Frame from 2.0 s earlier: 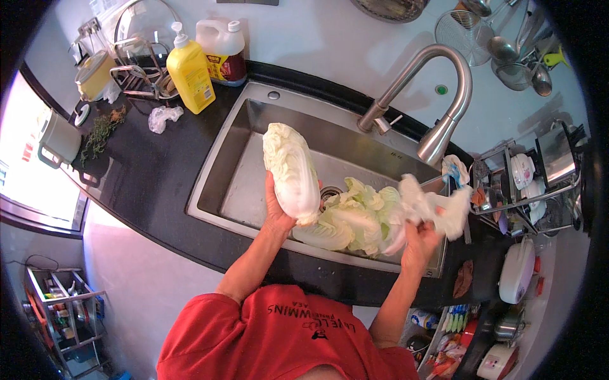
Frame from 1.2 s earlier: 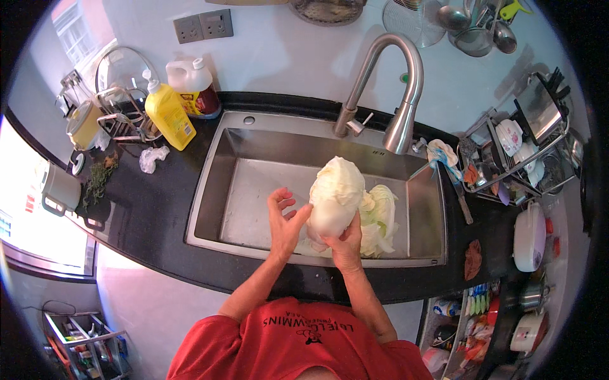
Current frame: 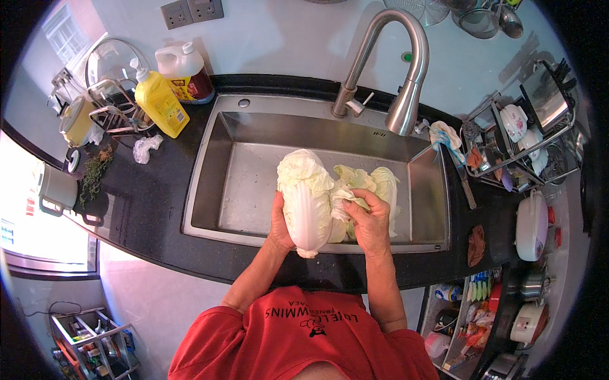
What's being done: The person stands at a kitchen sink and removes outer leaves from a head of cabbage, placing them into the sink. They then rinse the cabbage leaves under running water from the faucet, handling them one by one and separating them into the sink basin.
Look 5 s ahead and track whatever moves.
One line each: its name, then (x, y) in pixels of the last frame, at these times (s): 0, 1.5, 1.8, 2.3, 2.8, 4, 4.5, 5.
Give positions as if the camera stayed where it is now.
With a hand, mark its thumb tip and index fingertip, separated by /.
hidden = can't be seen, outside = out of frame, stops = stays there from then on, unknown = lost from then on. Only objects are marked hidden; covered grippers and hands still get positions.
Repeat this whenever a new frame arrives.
napa cabbage head: hidden (305, 204) (318, 206) (316, 212) (313, 210) (284, 188) (243, 184) (270, 196)
large cabbage leaf: (341, 204) (356, 182) (351, 189) (357, 204) (349, 204) (365, 201) (430, 214) (369, 210)
right hand: (347, 203)/(344, 193) (380, 180)/(374, 174) (361, 187)/(363, 172) (344, 192)/(347, 181) (337, 198)/(340, 184) (363, 202)/(367, 178) (451, 203)/(438, 202) (394, 191)/(412, 180)

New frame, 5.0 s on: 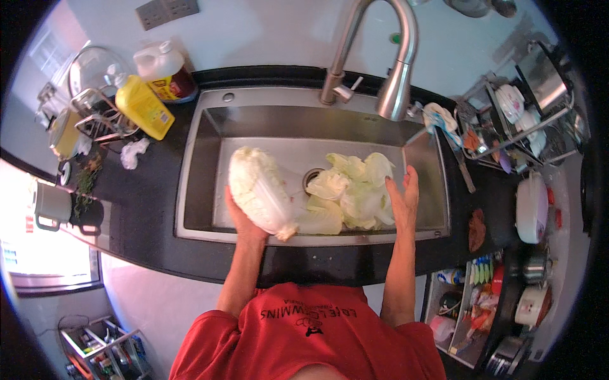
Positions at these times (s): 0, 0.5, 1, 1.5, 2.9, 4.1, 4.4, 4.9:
napa cabbage head: (261, 192) (273, 193) (280, 195) (284, 202) (275, 222) (280, 226) (280, 226) (276, 209)
long white-stemmed cabbage leaf: hidden hidden hidden hidden hidden (302, 189) (307, 191) (296, 178)
left hand: (226, 186)/(254, 165) (240, 190)/(268, 170) (251, 193)/(273, 177) (269, 205)/(284, 183) (250, 200)/(270, 191) (266, 216)/(276, 197) (269, 210)/(277, 197) (284, 208)/(263, 186)
right hand: (390, 179)/(408, 166) (290, 239)/(303, 196) (296, 236)/(312, 194) (302, 218)/(312, 194) (291, 187)/(293, 171) (308, 193)/(309, 172) (305, 202)/(300, 183) (299, 188)/(300, 172)

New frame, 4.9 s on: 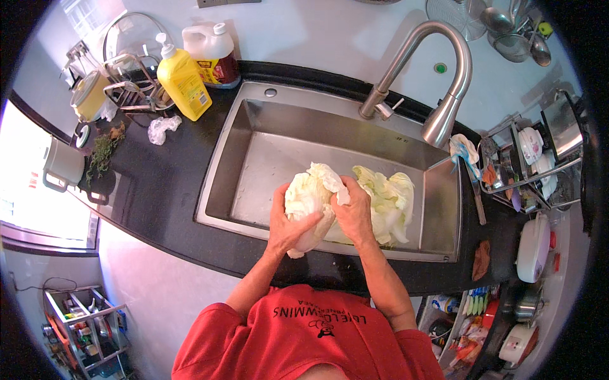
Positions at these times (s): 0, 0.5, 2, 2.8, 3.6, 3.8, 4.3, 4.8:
napa cabbage head: (307, 211) (305, 210) (279, 209) (242, 201) (227, 207) (200, 184) (164, 182) (161, 181)
long white-stemmed cabbage leaf: (330, 183) (343, 190) (313, 183) (344, 208) (370, 208) (370, 208) (370, 208) (361, 199)
left hand: (316, 211)/(297, 186) (308, 221)/(286, 190) (284, 209)/(250, 188) (210, 194)/(219, 182) (193, 195)/(211, 178) (171, 162)/(186, 152) (158, 151)/(160, 154) (158, 151)/(152, 147)
right hand: (334, 194)/(336, 179) (342, 194)/(338, 184) (315, 196)/(317, 181) (351, 209)/(349, 192) (389, 196)/(399, 187) (402, 210)/(405, 205) (409, 223)/(410, 221) (360, 218)/(377, 197)

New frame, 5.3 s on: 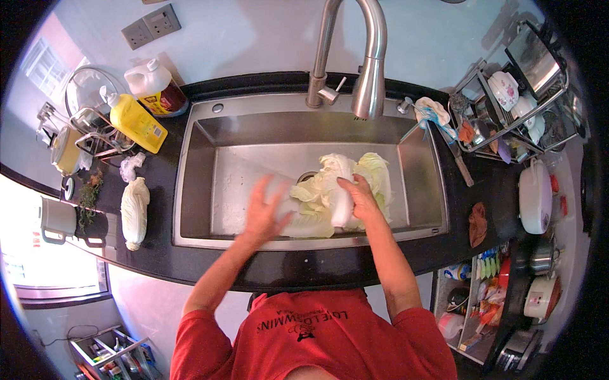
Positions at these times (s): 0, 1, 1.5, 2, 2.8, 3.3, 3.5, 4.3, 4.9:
long white-stemmed cabbage leaf: (337, 190) (340, 195) (354, 196) (369, 200) (349, 199) (354, 190) (350, 190) (348, 177) (352, 175)
faucet lever handle: (333, 91) (349, 83) (349, 82) (344, 85) (335, 90) stops
left hand: (289, 212)/(287, 184) (329, 158)/(334, 164) (336, 168)/(334, 161) (349, 174)/(347, 166) (330, 165)/(326, 161) (340, 160)/(348, 167) (334, 154)/(336, 164) (321, 153)/(339, 158) (346, 154)/(346, 156)
right hand: (339, 179)/(350, 175) (342, 86)/(344, 76) (339, 83)/(337, 84) (341, 152)/(334, 143) (342, 178)/(337, 174) (348, 175)/(345, 178) (346, 187)/(342, 178) (346, 180)/(346, 166) (342, 186)/(348, 164)

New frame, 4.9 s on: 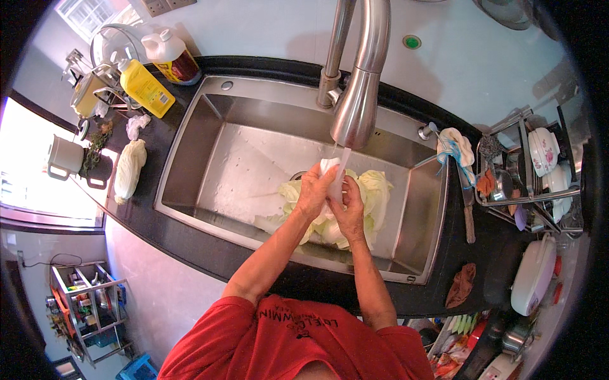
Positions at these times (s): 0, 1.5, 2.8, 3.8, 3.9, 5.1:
small pale cabbage leaf: hidden hidden (322, 180) (313, 191) (312, 191) (297, 179)
long white-stemmed cabbage leaf: (332, 195) (332, 202) (218, 177) stops
left hand: (338, 168)/(339, 170) (334, 182)/(333, 172) (273, 174)/(270, 183) (322, 195)/(327, 194) (319, 196)/(322, 195) (309, 188)/(305, 188)
right hand: (327, 199)/(342, 177) (340, 200)/(346, 190) (343, 200)/(343, 190) (337, 186)/(338, 184) (326, 187)/(330, 183) (358, 203)/(364, 193)

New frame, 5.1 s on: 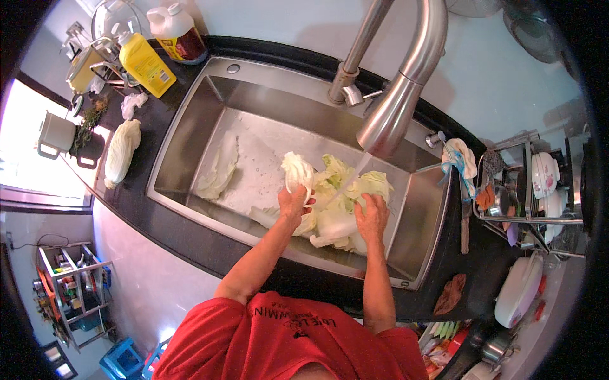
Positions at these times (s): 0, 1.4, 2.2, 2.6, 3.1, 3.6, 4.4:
small pale cabbage leaf: (298, 174) (294, 178) (229, 159) stops
large cabbage leaf: (338, 228) (318, 232) (323, 211) (333, 210) (333, 219) stops
left hand: (310, 184)/(305, 183) (294, 173)/(291, 164) (322, 207)/(323, 177) (331, 191)/(325, 192) (329, 203)/(324, 198) (328, 200)/(327, 191) (335, 201)/(334, 197)
right hand: (358, 203)/(365, 194) (345, 244)/(351, 240) (335, 187)/(336, 180) (341, 180)/(339, 178) (334, 186)/(332, 180) (343, 173)/(338, 164) (370, 85)/(369, 97)

